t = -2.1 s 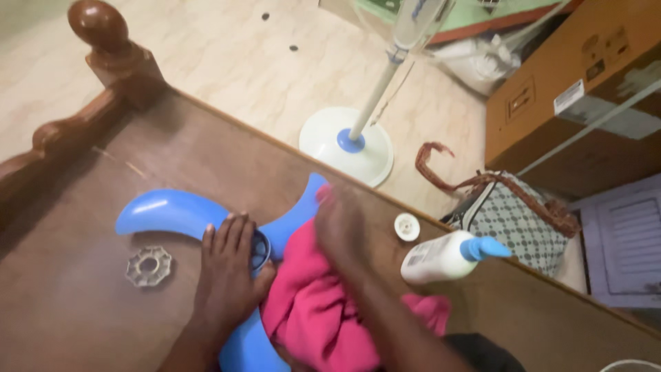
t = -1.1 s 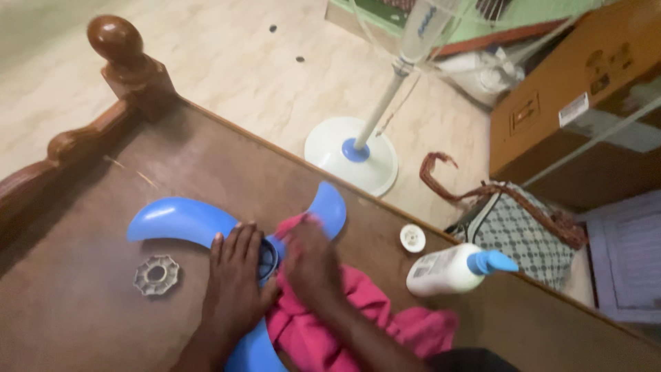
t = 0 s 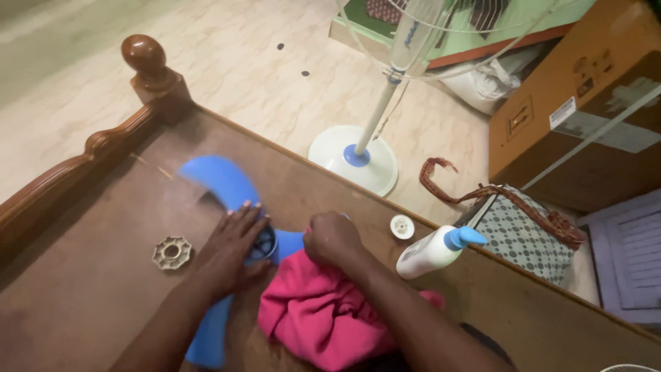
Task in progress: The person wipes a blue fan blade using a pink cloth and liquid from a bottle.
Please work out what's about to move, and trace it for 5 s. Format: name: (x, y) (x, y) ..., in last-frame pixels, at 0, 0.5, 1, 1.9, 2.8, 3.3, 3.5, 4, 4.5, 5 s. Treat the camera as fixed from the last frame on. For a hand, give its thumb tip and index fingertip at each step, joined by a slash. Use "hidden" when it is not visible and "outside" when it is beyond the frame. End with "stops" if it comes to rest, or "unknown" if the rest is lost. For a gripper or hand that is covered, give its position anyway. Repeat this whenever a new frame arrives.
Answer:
pink cloth: (322, 310) (346, 329) (310, 292) (291, 292) (292, 301) (295, 296) (311, 293) (319, 291) (316, 291) (315, 299)
left hand: (266, 262)/(262, 214) (269, 240)/(241, 211) (274, 232)/(243, 212) (274, 240)/(248, 210) (270, 242)/(248, 210) (273, 245)/(251, 212) (272, 246)/(249, 215) (272, 250)/(250, 218) stops
right hand: (309, 232)/(315, 234) (284, 296)/(286, 292) (300, 198)/(306, 198) (289, 200)/(291, 202) (273, 226)/(270, 224) (270, 218)/(268, 218) (305, 194)/(310, 208) (321, 190)/(326, 205) (316, 186)/(319, 193) (319, 186)/(320, 193)

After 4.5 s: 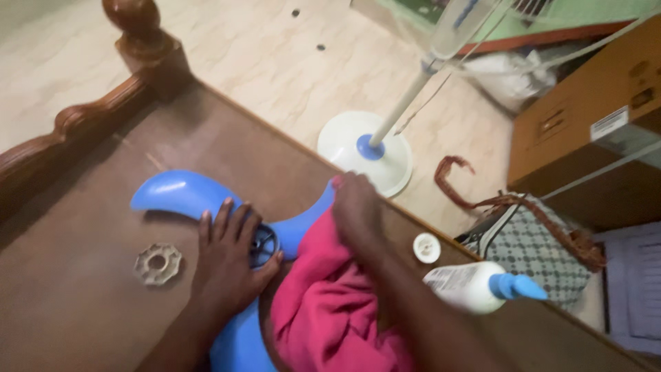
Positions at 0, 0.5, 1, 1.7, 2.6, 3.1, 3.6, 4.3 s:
blue three-bladed fan propeller: (258, 244) (257, 241) (258, 239) (259, 239) (260, 237) (260, 236) (256, 231) (264, 234)
pink cloth: (328, 305) (326, 312) (317, 313) (328, 328) (324, 327) (317, 342) (326, 330) (330, 303)
left hand: (279, 256)/(257, 215) (277, 255)/(255, 211) (276, 253)/(256, 207) (280, 252)/(258, 211) (278, 249)/(258, 206) (278, 249)/(256, 208) (265, 242)/(256, 208) (267, 242)/(258, 208)
right hand: (337, 184)/(339, 192) (340, 183)/(340, 191) (321, 194)/(322, 192) (308, 227)/(302, 224) (305, 228)/(303, 222) (289, 255)/(288, 247) (281, 234)/(278, 226) (348, 177)/(353, 189)

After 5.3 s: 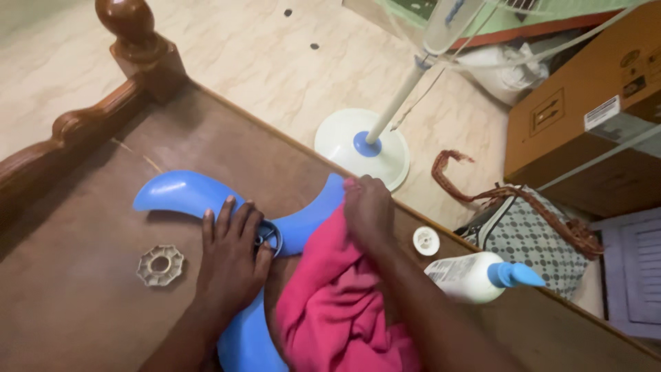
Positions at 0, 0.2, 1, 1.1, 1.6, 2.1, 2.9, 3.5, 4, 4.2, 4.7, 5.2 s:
pink cloth: (336, 305) (323, 309) (327, 347) (329, 362) (346, 336) (311, 331) (299, 328) (301, 333) (314, 312) (300, 327) (309, 331) (308, 342)
left hand: (267, 249)/(255, 216) (268, 245)/(256, 212) (270, 252)/(249, 222) (277, 253)/(254, 228) (286, 267)/(259, 216) (273, 271)/(253, 216) (268, 262)/(260, 216) (263, 259)/(258, 215) (279, 267)/(259, 216) (280, 267)/(261, 217) (285, 268)/(261, 218) (275, 270)/(253, 219)
right hand: (351, 181)/(352, 188) (307, 225)/(310, 223) (326, 274)/(335, 281) (321, 302)/(325, 304) (365, 240)/(371, 238) (314, 226)/(310, 218) (295, 256)/(291, 240) (287, 230)/(283, 225) (318, 219)/(313, 220) (288, 235)/(285, 230) (295, 247)/(292, 242) (288, 246)/(286, 242)

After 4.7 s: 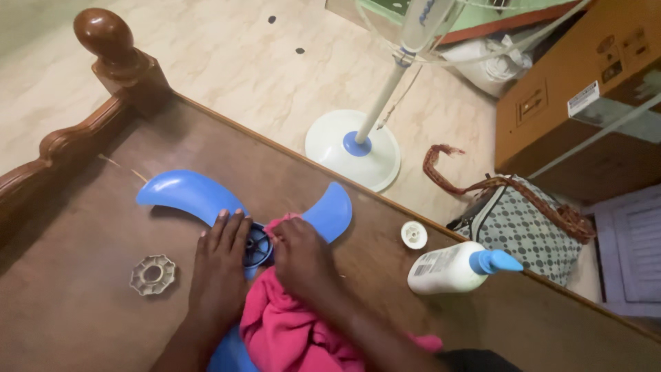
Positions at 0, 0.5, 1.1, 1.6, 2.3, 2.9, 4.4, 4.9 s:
blue three-bladed fan propeller: (252, 245) (243, 244) (244, 243) (248, 241) (249, 242) (242, 234) (257, 221) (232, 221)
pink cloth: (294, 325) (294, 336) (297, 330) (303, 312) (293, 341) (338, 370) outside (339, 363)
left hand: (270, 264)/(245, 216) (260, 267)/(237, 217) (259, 269)/(234, 219) (262, 266)/(239, 216) (265, 262)/(242, 215) (247, 295)/(228, 260) (239, 253)/(218, 249) (267, 264)/(243, 234)
right hand: (279, 243)/(277, 239) (272, 243)/(270, 239) (301, 237)/(301, 238) (327, 191)/(330, 194) (271, 241)/(277, 239) (381, 312)/(393, 304) (283, 301)/(294, 296) (403, 299)/(413, 293)

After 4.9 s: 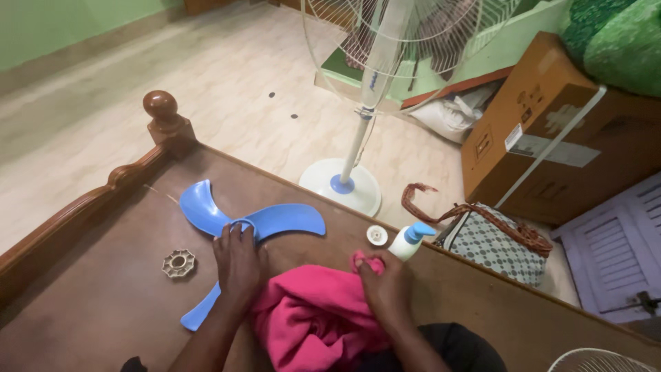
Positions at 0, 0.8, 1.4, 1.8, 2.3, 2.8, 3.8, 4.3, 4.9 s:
blue three-bladed fan propeller: (242, 232) (247, 244) (239, 244) (242, 242) (243, 237) (226, 241) stops
pink cloth: (315, 310) (299, 294) (301, 304) (300, 297) (300, 289) (328, 303) (368, 286) (368, 291) (372, 302)
left hand: (265, 248)/(248, 227) (258, 238)/(247, 218) (251, 237)/(238, 219) (253, 235)/(239, 218) (254, 231)/(240, 214) (298, 222)/(283, 209) (416, 240)/(401, 246) (415, 245)/(399, 252) (418, 250)/(397, 257)
right hand: (357, 260)/(368, 260) (292, 211)/(296, 220) (299, 216)/(305, 227) (279, 217)/(286, 224) (302, 209)/(308, 222) (392, 270)/(391, 266) (432, 255)/(426, 247) (431, 261)/(423, 254) (434, 269)/(428, 262)

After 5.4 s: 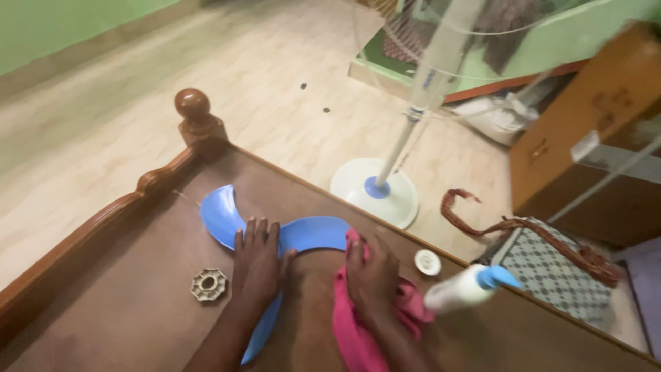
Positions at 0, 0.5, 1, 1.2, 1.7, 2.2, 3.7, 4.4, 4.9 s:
pink cloth: (367, 315) (388, 282) (366, 291) (378, 282) (366, 267) (373, 271) (372, 277) (365, 276) (363, 298)
left hand: (293, 249)/(275, 223) (281, 246)/(265, 221) (279, 245)/(262, 222) (281, 246)/(264, 222) (280, 247)/(264, 224) (276, 245)/(264, 223) stops
right hand: (356, 241)/(357, 235) (313, 218)/(318, 223) (329, 222)/(336, 229) (298, 234)/(300, 230) (282, 220)/(285, 218) (298, 222)/(298, 224) (294, 230)/(292, 230) (287, 251)/(284, 242) (327, 218)/(328, 227)

